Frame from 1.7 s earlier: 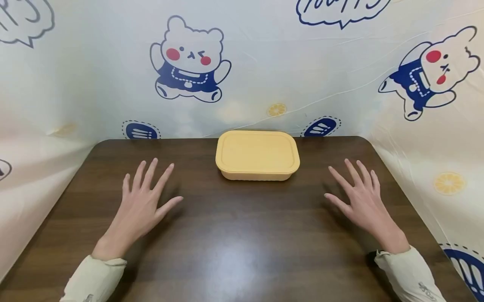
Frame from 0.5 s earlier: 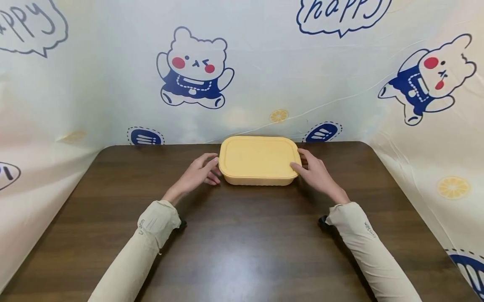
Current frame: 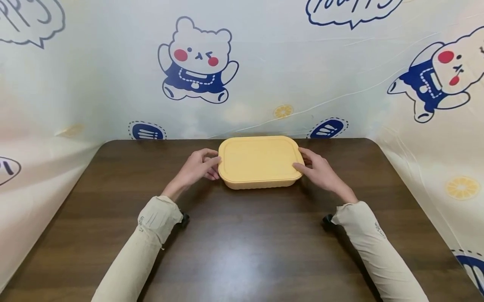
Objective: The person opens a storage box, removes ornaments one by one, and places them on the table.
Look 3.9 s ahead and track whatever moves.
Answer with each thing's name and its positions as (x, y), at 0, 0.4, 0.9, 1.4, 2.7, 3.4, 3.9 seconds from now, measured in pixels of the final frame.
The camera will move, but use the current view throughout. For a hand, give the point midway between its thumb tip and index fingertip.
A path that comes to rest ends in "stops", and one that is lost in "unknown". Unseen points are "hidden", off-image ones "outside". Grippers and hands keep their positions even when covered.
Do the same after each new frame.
yellow plastic lid: (261, 159) (261, 159) (261, 158) (261, 156) (262, 167) (263, 199) (265, 220)
left hand: (213, 157) (214, 157) (214, 155) (214, 153) (212, 167) (211, 197) (213, 217)
right hand: (289, 155) (289, 156) (289, 157) (291, 156) (295, 168) (300, 201) (301, 222)

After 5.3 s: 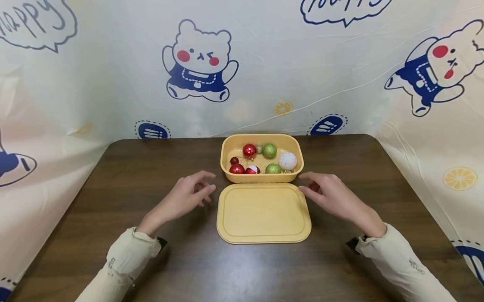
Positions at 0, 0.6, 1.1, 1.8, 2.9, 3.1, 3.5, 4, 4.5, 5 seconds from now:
white ball ornament: (287, 161) (287, 161) (285, 160) (285, 161) (286, 155) (289, 150) (313, 141) (316, 154) stops
left hand: (209, 184) (215, 149) (219, 155) stops
right hand: (292, 184) (283, 154) (279, 156) (278, 158) (280, 152) (285, 147) (308, 138) (311, 150) stops

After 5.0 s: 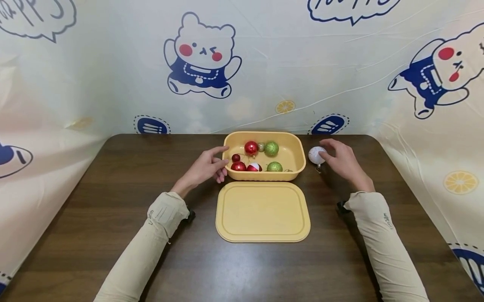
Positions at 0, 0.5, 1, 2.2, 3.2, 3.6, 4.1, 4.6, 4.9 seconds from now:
green glitter ball ornament: (275, 168) (275, 168) (275, 168) (270, 168) (269, 168) (270, 168) (274, 162) (281, 155) (286, 153)
right hand: (314, 148) (310, 142) (296, 146) (263, 165) (264, 164) (263, 163) (267, 157) (273, 150) (279, 150)

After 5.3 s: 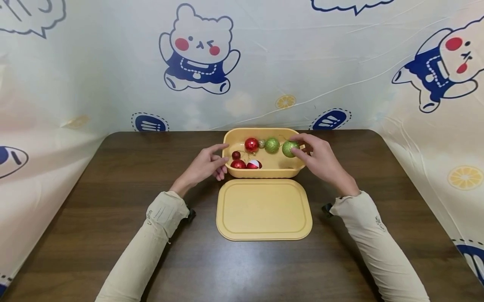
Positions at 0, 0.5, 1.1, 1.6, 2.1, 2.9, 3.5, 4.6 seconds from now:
green glitter ball ornament: (290, 148) (306, 148) (330, 146) (337, 148) (337, 155) stops
right hand: (283, 146) (300, 145) (324, 143) (333, 146) (333, 151) (330, 151) (311, 144) (262, 145)

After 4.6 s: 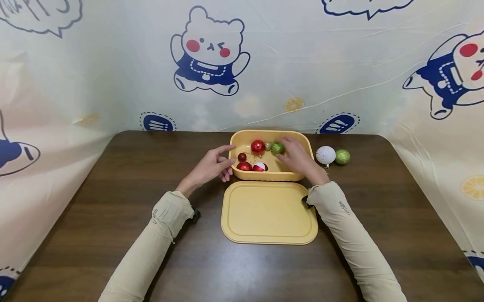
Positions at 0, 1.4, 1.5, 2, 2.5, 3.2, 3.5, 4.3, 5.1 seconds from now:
green glitter ball ornament: (278, 148) (278, 149) (279, 148) (278, 145) (283, 142) (288, 140) (290, 139) (310, 142) (348, 144)
right hand: (269, 148) (268, 147) (268, 147) (269, 144) (273, 141) (278, 138) (280, 139) (301, 142) (341, 142)

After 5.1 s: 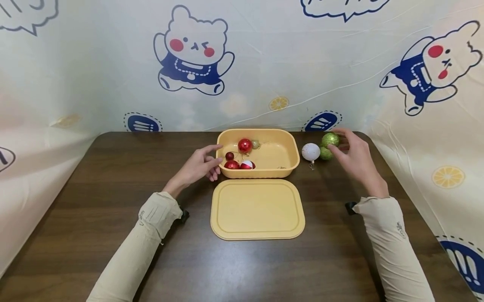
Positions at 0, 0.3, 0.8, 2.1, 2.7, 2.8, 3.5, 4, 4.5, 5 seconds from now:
green glitter ball ornament: (330, 141) (340, 144) (343, 152) (338, 156) stops
right hand: (324, 139) (334, 141) (337, 149) (332, 153) (330, 146) (327, 145) (301, 142) (274, 144) (241, 161) (243, 164)

